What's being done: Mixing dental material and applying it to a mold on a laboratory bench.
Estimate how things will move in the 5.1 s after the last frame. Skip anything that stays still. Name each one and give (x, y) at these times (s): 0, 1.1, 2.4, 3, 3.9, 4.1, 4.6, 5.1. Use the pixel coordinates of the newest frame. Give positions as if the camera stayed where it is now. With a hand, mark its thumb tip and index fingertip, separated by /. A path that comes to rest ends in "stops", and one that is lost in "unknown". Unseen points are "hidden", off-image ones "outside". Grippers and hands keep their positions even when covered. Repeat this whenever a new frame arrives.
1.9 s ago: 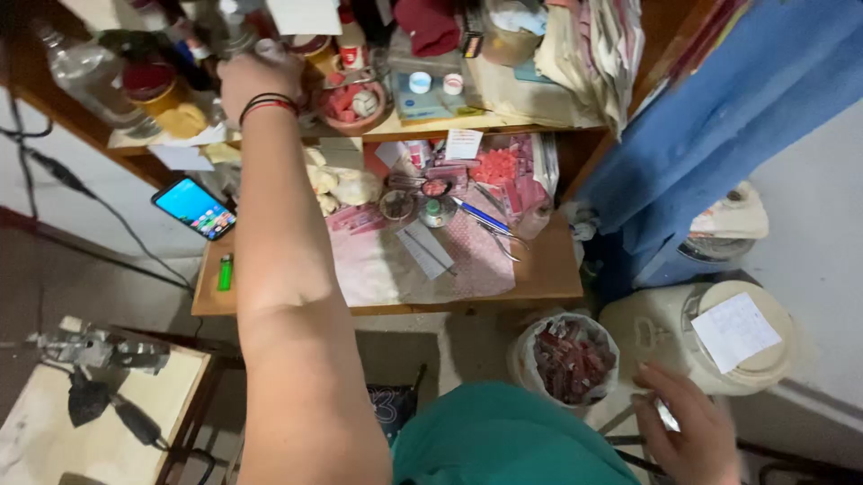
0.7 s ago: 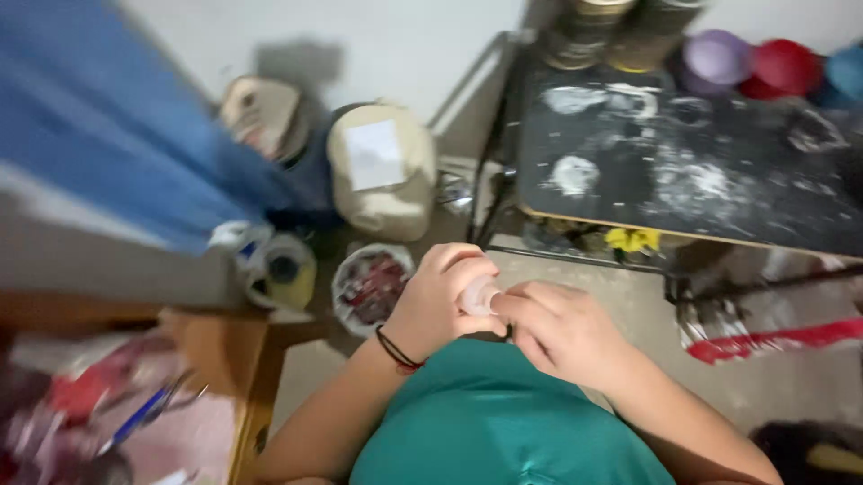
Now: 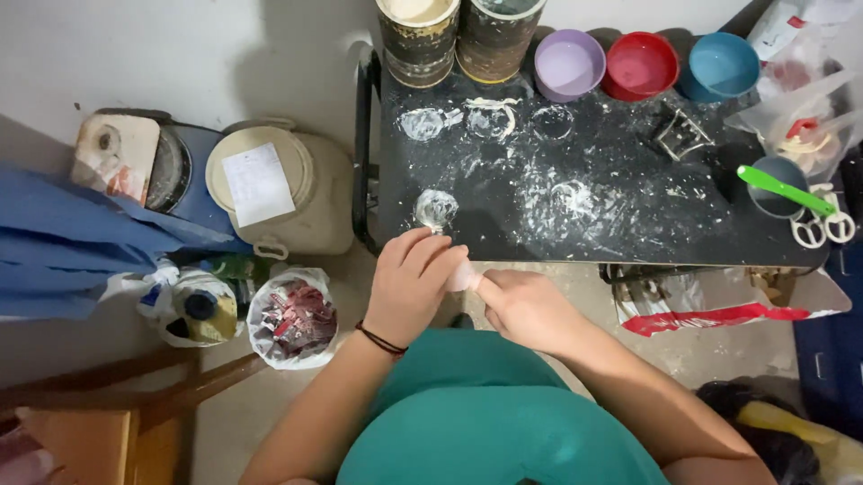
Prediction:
small pink plastic bottle: (460, 276) (368, 207) (422, 182) (437, 203) (363, 209) (363, 216) (368, 218) (385, 226)
left hand: (455, 255)/(463, 250) (383, 228)/(381, 188) (423, 191)/(426, 155) (427, 197)/(443, 173) (387, 232)/(374, 191) (384, 241)/(374, 197) (388, 243)/(379, 200) (404, 245)/(392, 203)
right hand: (489, 305)/(476, 286) (411, 137)/(441, 99) (429, 230)/(436, 217) (434, 248)/(447, 242) (414, 237)/(438, 219) (426, 257)/(443, 242) (406, 241)/(429, 218) (489, 227)/(479, 215)

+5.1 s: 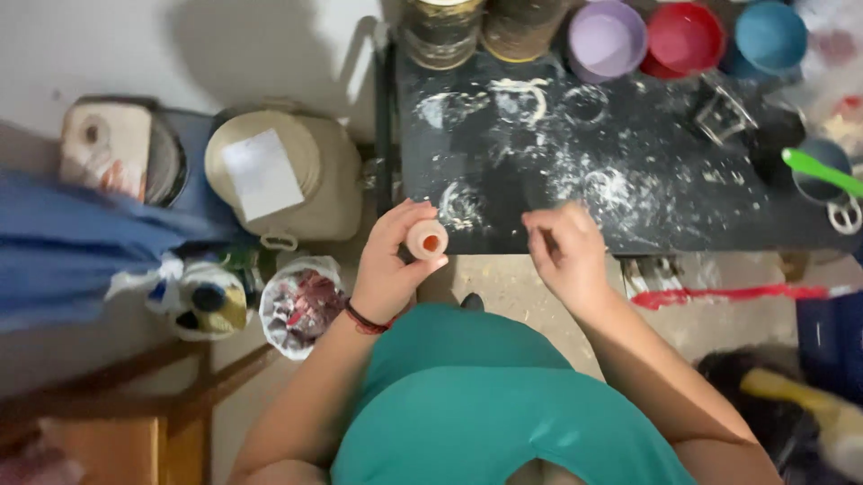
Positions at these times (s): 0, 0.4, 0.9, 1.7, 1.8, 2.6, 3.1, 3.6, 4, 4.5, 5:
small pink plastic bottle: (426, 240) (313, 365) outside outside outside hidden hidden hidden hidden hidden hidden
left hand: (448, 259)/(433, 215) (348, 363)/(296, 345) outside outside outside outside outside outside outside outside outside
right hand: (532, 232)/(522, 221) (393, 291)/(374, 283) (318, 359)/(289, 344) (288, 364)/(272, 335) (297, 362)/(271, 341) (268, 448)/(241, 423) (372, 463)/(323, 475) outside outside outside outside

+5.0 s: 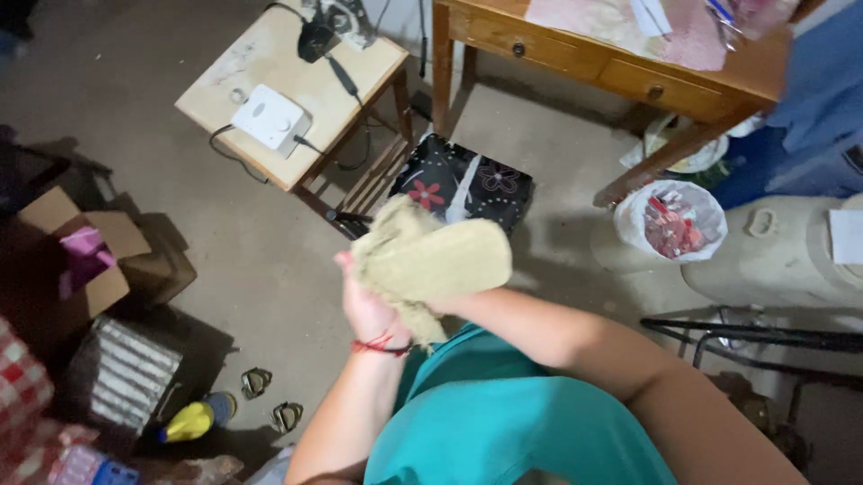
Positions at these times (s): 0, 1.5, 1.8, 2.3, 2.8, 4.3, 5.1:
left hand: (340, 249)/(379, 226) (712, 383)/(724, 372) (836, 459)/(831, 440) outside outside outside outside
right hand: (365, 337)/(336, 301) outside outside outside outside outside outside

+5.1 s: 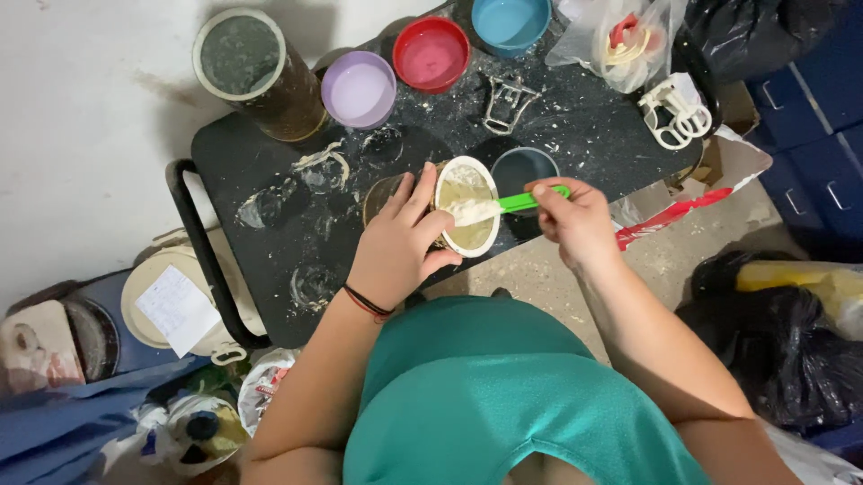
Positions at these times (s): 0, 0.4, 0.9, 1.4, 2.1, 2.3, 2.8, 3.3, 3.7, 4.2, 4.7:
green-handled spatula: (510, 205) (575, 174) (541, 177) (472, 226) (504, 206) (538, 187) (544, 175) (560, 185) (566, 171) (474, 227) (494, 213)
left hand: (460, 258)/(445, 227) (454, 248)/(437, 219) (455, 254)/(437, 221) (462, 265)/(449, 232) (467, 260)/(452, 228) (462, 253)/(441, 218) (449, 246)/(426, 218) (451, 253)/(430, 224) (450, 256)/(430, 224) (464, 264)/(451, 232) (463, 263)/(448, 232)
right hand: (535, 186)/(531, 184) (596, 167)/(595, 162) (566, 186)/(558, 171) (473, 228)/(470, 217) (524, 195)/(516, 190) (566, 175)/(558, 170) (560, 192)/(553, 178) (576, 190)/(570, 180) (589, 182)/(585, 168) (470, 233)/(464, 223) (519, 201)/(512, 195)

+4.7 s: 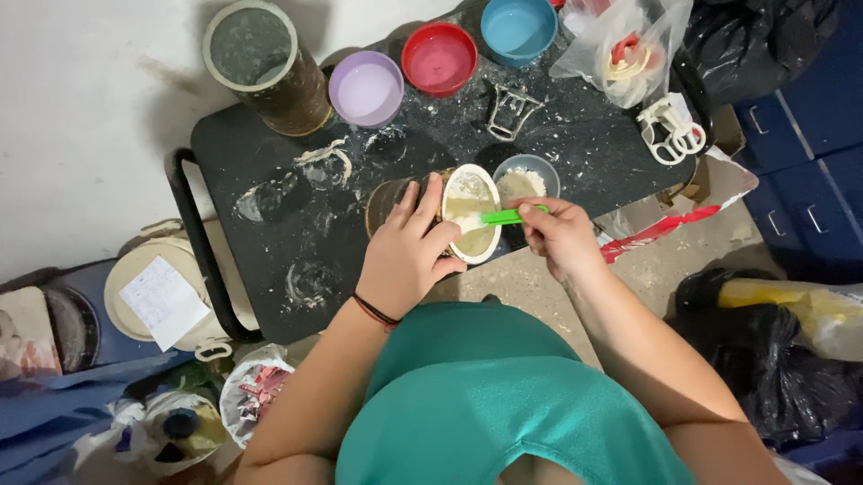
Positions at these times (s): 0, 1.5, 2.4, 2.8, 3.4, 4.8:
green-handled spatula: (499, 217) (561, 188) (489, 223) stops
small gray mixing bowl: (526, 185) (526, 185) (459, 208) stops
tall canister of cream powder: (441, 214) (430, 211) (178, 140) (175, 112) stops
yellow horseshoe-shaped dental mold: (628, 66) (628, 66) (628, 66) (628, 66) (631, 59) (438, 82)
left hand: (465, 265)/(452, 234) (453, 260)/(434, 231) (192, 179)/(155, 176) (183, 133)/(157, 133) (313, 255)/(283, 232) (440, 222)/(424, 196)
right hand: (521, 207)/(515, 201) (573, 195)/(572, 185) (494, 196)/(490, 222) (599, 140)/(592, 136) (660, 53)/(667, 56) (515, 71)/(527, 58)

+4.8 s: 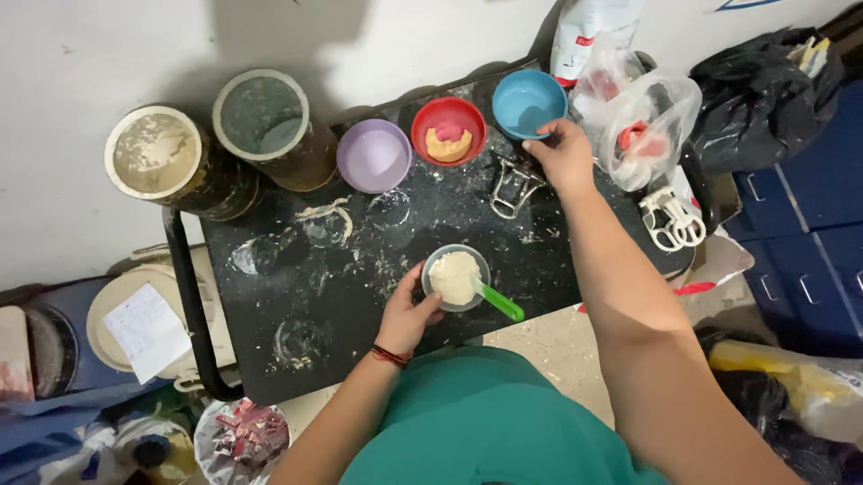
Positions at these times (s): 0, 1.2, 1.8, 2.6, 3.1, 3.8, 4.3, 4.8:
green-handled spatula: (496, 299) (496, 299) (496, 299) (496, 299) (496, 299) (482, 328) (485, 310) (472, 301)
blue bowl: (529, 104) (514, 269) (504, 268) (503, 263) (542, 122) (521, 123) stops
left hand: (439, 294)/(424, 262) (429, 326)/(424, 289) (430, 334)/(424, 294) (430, 335)/(425, 296) (413, 336)/(418, 317) (448, 329)/(428, 253) (458, 327)/(447, 251) (461, 322)/(447, 251)
right hand: (525, 145)/(537, 134) (534, 307)/(543, 294) (525, 305)/(536, 294) (525, 299)/(537, 286) (543, 162)/(563, 153) (473, 332)/(483, 290) (482, 301)/(478, 289) (471, 292)/(466, 285)

